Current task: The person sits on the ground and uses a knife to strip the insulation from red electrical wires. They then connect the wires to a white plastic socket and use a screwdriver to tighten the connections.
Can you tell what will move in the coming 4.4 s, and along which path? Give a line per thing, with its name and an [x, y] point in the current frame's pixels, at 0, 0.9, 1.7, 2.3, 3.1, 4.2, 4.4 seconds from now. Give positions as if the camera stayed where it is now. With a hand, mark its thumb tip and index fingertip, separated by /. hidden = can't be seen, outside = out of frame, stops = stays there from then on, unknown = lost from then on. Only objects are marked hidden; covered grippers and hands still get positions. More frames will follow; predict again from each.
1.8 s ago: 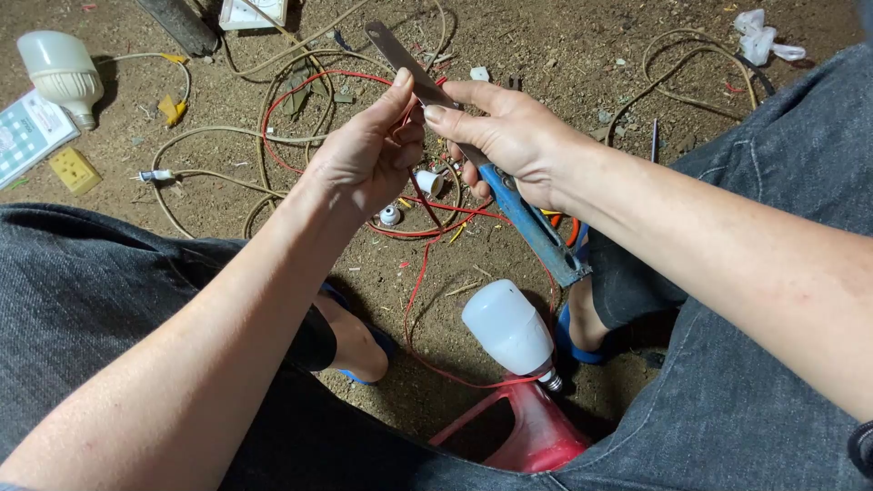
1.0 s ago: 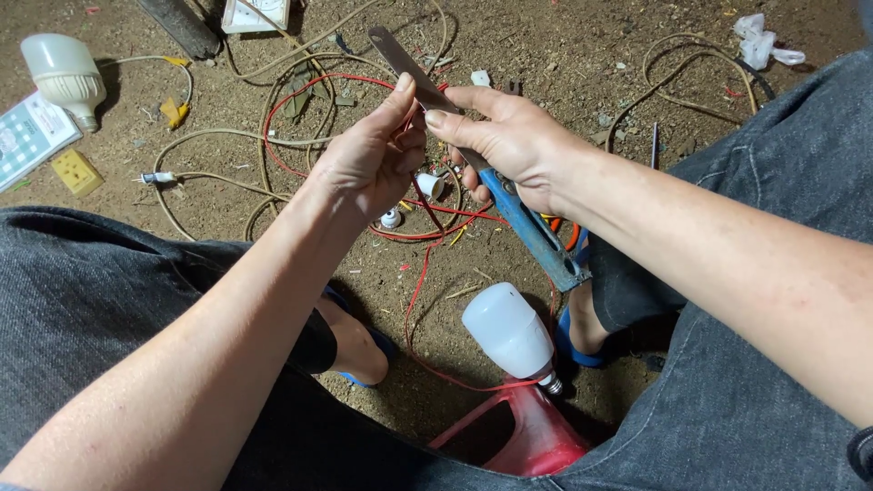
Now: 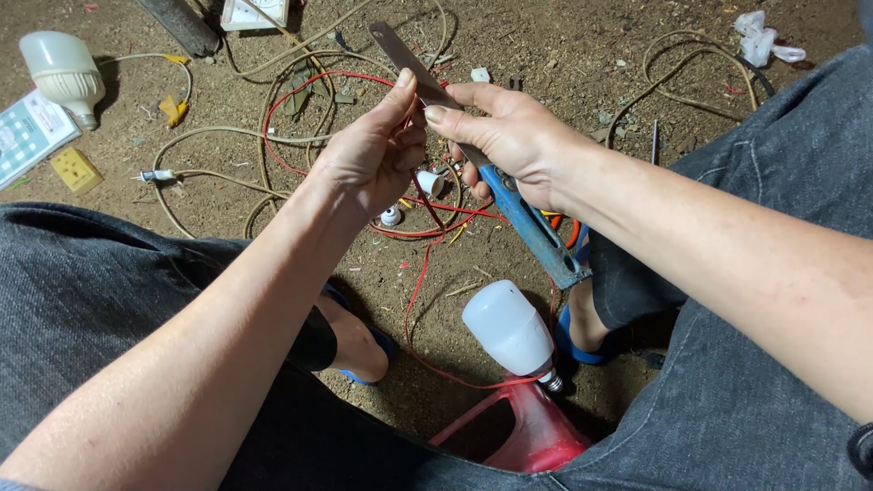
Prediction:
left hand: [406, 76]/[417, 102] [405, 76]/[421, 104] [409, 86]/[426, 93] [413, 97]/[419, 110] [405, 72]/[418, 92] stops
right hand: [436, 115]/[440, 91] [436, 116]/[438, 98] [430, 105]/[425, 81] [429, 122]/[438, 78] stops

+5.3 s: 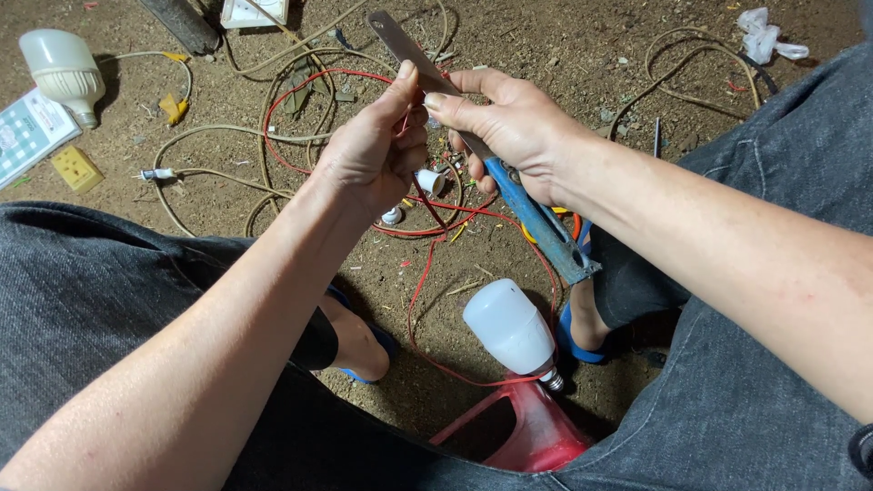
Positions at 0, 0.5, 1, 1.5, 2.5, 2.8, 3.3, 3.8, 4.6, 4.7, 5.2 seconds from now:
knife with blue handle: [482, 151] [482, 151] [517, 123] [482, 142] [480, 146] [480, 144] [480, 141] [481, 138] [526, 117] [495, 136] [498, 136]
left hand: [406, 67]/[415, 98] [404, 68]/[419, 99] [386, 46]/[426, 79] [413, 76]/[429, 85] [409, 71]/[423, 82] [410, 70]/[425, 81] [409, 65]/[425, 85] [411, 63]/[426, 83] [413, 72]/[430, 62] [412, 65]/[420, 79] [411, 64]/[423, 80]
right hand: [436, 102]/[435, 85] [434, 104]/[428, 74] [465, 51]/[473, 75] [429, 98]/[414, 75] [434, 93]/[429, 60] [433, 93]/[430, 61] [436, 88]/[430, 62] [437, 85]/[432, 63] [474, 29]/[467, 55] [440, 76]/[434, 39] [448, 62]/[442, 100]

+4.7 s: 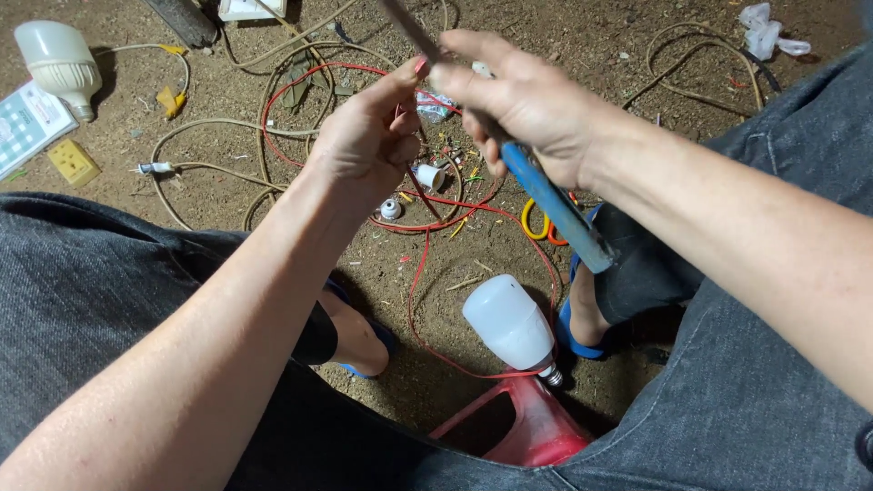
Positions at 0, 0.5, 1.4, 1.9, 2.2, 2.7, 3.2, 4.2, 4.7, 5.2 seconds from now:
knife with blue handle: [496, 134] [500, 133] [491, 145] [491, 150] [489, 151] [489, 153] [490, 145] [489, 142] [487, 149] [487, 156]
red electrical wire: [421, 192] [413, 189] [403, 195] [404, 198] [404, 197] [403, 196] [415, 194] [429, 189] stops
left hand: [413, 62]/[421, 76] [412, 61]/[424, 77] [409, 77]/[414, 91] [407, 78]/[414, 94] [406, 85]/[412, 93] [404, 83]/[412, 92] [397, 60]/[405, 75] [398, 56]/[408, 82] [398, 63]/[412, 84] [400, 69]/[414, 92]
right hand: [441, 73]/[435, 36] [450, 59]/[443, 97] [436, 96]/[413, 62] [435, 102]/[418, 67] [434, 106]/[423, 67] [430, 109]/[427, 66] [436, 97]/[432, 57] [433, 92]/[432, 56] [431, 100]/[430, 69] [435, 104]/[434, 74]

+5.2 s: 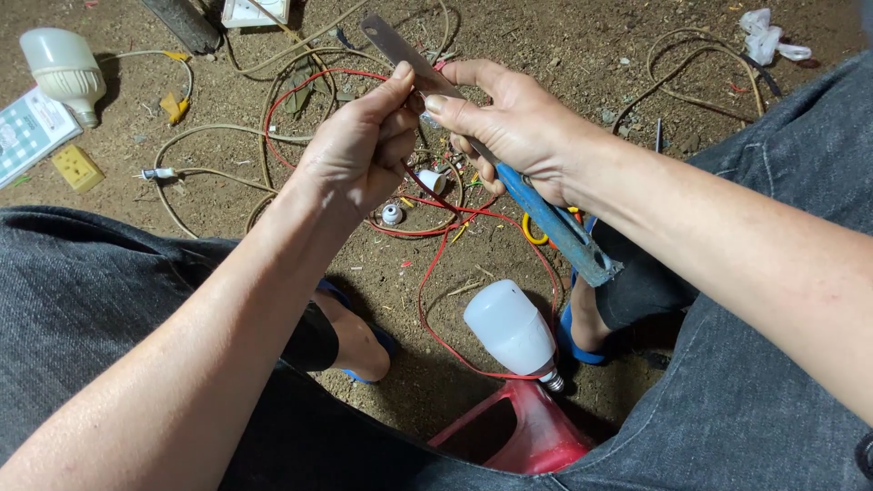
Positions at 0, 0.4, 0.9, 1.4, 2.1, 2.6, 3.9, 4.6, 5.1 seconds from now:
knife with blue handle: [488, 155] [488, 154] [481, 152] [520, 120] [512, 128] [515, 127] [512, 130] [484, 144] [516, 127]
red electrical wire: [430, 192] [430, 192] [432, 190] [430, 190] [413, 193] [404, 197] [411, 197] [416, 192] [407, 197]
left hand: [401, 69]/[415, 92] [401, 68]/[413, 92] [398, 61]/[413, 86] [391, 57]/[413, 71] [399, 63]/[411, 72] [410, 79]/[415, 66] [396, 74]/[404, 71] [394, 72]/[399, 79] [400, 51]/[398, 47]
right hand: [435, 104]/[435, 74] [434, 103]/[434, 73] [433, 108]/[441, 45] [474, 50]/[478, 20] [460, 51]/[454, 77] [461, 48]/[479, 93] [461, 50]/[483, 97] [432, 96]/[409, 64] [473, 29]/[442, 44]

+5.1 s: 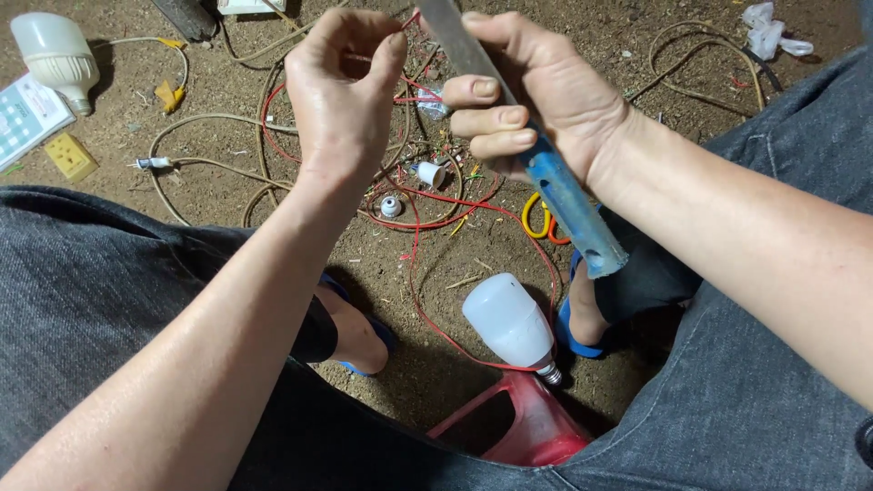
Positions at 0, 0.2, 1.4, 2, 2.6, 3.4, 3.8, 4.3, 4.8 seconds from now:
knife with blue handle: [518, 120] [526, 115] [488, 141] [484, 154] [484, 154] [476, 158] [476, 151] [474, 160] [475, 172]
red electrical wire: [406, 191] [399, 193] [403, 194] [421, 195] [429, 199] [429, 199] [423, 206] stops
left hand: [400, 42]/[399, 38] [398, 29]/[387, 11] [387, 55]/[396, 70] [407, 74]/[402, 91] [409, 78]/[408, 96] [408, 79]/[407, 93] [403, 82]/[401, 95] [401, 91]/[403, 109] [399, 104]/[407, 116]
right hand: [476, 19]/[444, 33] [495, 12]/[434, 9] [433, 87]/[404, 54] [427, 105]/[415, 74] [432, 107]/[424, 77] [422, 114]/[422, 55] [427, 104]/[414, 76] [425, 113]/[413, 93] [421, 123]/[416, 96]

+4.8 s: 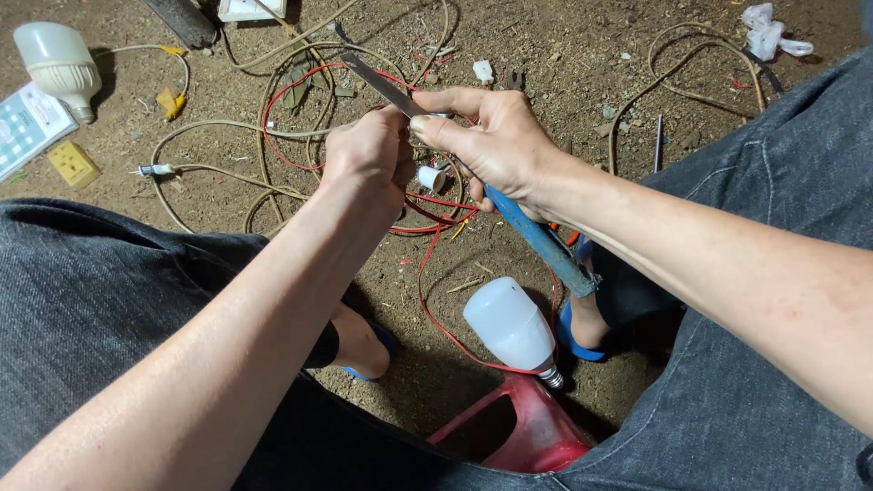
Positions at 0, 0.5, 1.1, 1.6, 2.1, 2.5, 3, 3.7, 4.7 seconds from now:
left hand: [398, 111]/[406, 122] [398, 115]/[407, 122] [399, 85]/[419, 86] [395, 79]/[406, 101] [397, 92]/[407, 104] [395, 93]/[398, 104] [395, 96]/[398, 112] [390, 95]/[401, 113] [391, 114]/[415, 109]
right hand: [419, 130]/[415, 102] [422, 127]/[417, 100] [423, 120]/[418, 74] [417, 122]/[415, 63] [418, 129]/[412, 72] [418, 123]/[411, 79] [419, 118]/[409, 86] [422, 120]/[410, 85] [423, 124]/[413, 95]

